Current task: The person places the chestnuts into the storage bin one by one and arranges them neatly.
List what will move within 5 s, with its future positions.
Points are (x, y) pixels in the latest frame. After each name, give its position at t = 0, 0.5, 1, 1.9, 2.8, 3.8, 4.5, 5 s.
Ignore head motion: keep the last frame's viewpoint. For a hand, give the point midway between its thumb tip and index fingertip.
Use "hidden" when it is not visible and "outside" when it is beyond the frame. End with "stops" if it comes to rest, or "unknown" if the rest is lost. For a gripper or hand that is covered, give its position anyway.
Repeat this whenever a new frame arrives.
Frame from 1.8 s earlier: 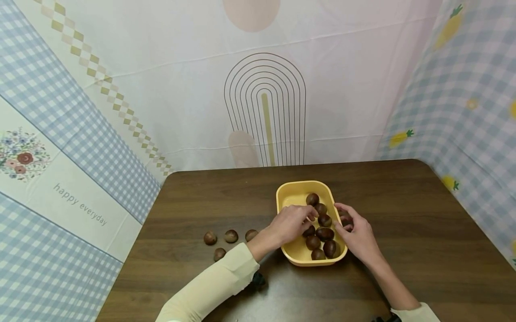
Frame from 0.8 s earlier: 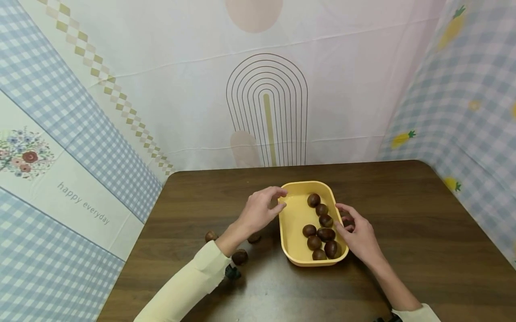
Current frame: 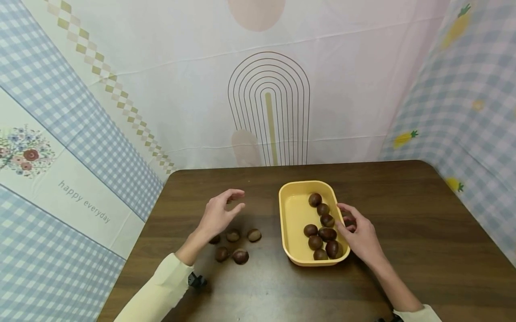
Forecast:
brown chestnut: (214, 239) (214, 239) (214, 239) (213, 236) (213, 231) (231, 211) (264, 201) (285, 201)
left hand: (247, 200) (227, 211) (219, 224) (217, 233) (217, 227) (237, 209) (269, 200) (291, 200)

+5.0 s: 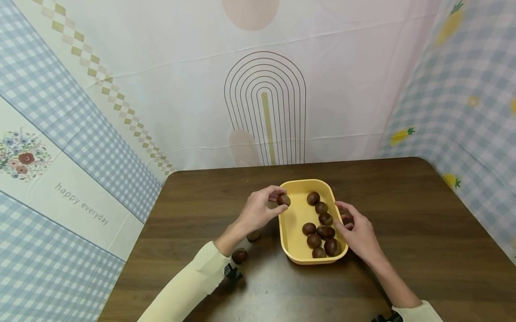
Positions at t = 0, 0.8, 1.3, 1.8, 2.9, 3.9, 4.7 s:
brown chestnut: (283, 200) (304, 207) (308, 210) (312, 217) stops
left hand: (289, 199) (310, 207) (313, 209) (312, 210) (301, 198) (256, 196) (234, 221)

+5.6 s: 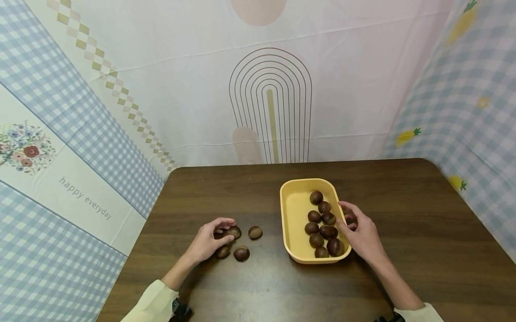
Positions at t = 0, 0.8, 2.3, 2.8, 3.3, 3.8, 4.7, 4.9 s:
brown chestnut: (235, 233) (234, 233) (265, 199) (292, 199) (303, 198) (306, 200) (308, 205) (308, 206)
left hand: (237, 229) (239, 231) (270, 198) (296, 197) (308, 197) (312, 198) stops

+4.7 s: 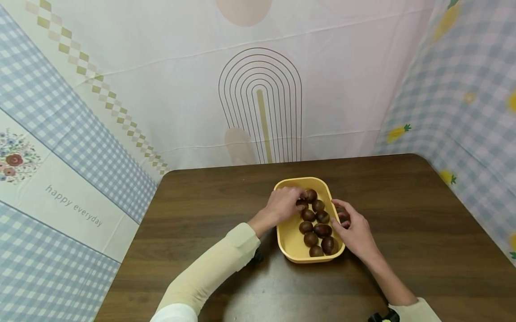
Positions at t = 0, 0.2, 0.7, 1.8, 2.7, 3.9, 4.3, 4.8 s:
brown chestnut: (250, 235) (250, 235) (250, 235) (250, 235) (249, 233) (251, 215) (262, 204) (282, 194)
left hand: (307, 201) (307, 199) (299, 190) (251, 212) (252, 231) (255, 213) (266, 202) (285, 193)

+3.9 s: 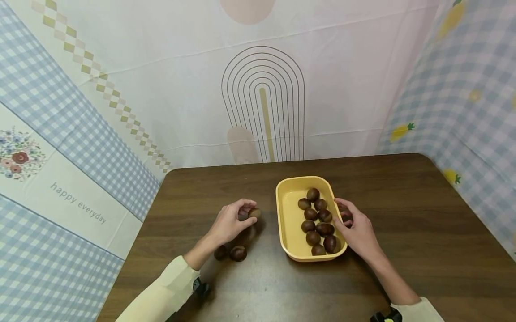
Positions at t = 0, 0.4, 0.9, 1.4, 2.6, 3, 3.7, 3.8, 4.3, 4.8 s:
brown chestnut: (254, 214) (265, 203) (284, 193) (298, 191) stops
left hand: (258, 212) (268, 200) (288, 192) (302, 190) (304, 192) (305, 189) (289, 183) (285, 185) (255, 202) (241, 230)

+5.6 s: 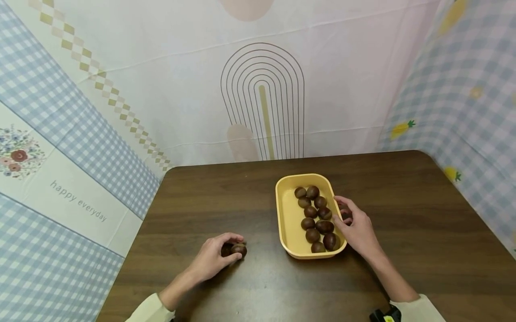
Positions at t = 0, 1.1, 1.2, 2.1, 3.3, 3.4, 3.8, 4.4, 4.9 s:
dark brown chestnut: (239, 250) (245, 241) (246, 237) (281, 225) (303, 241) (304, 245) stops
left hand: (244, 247) (250, 237) (252, 235) (288, 225) (310, 242) (310, 242) (311, 242) (293, 222) (256, 217)

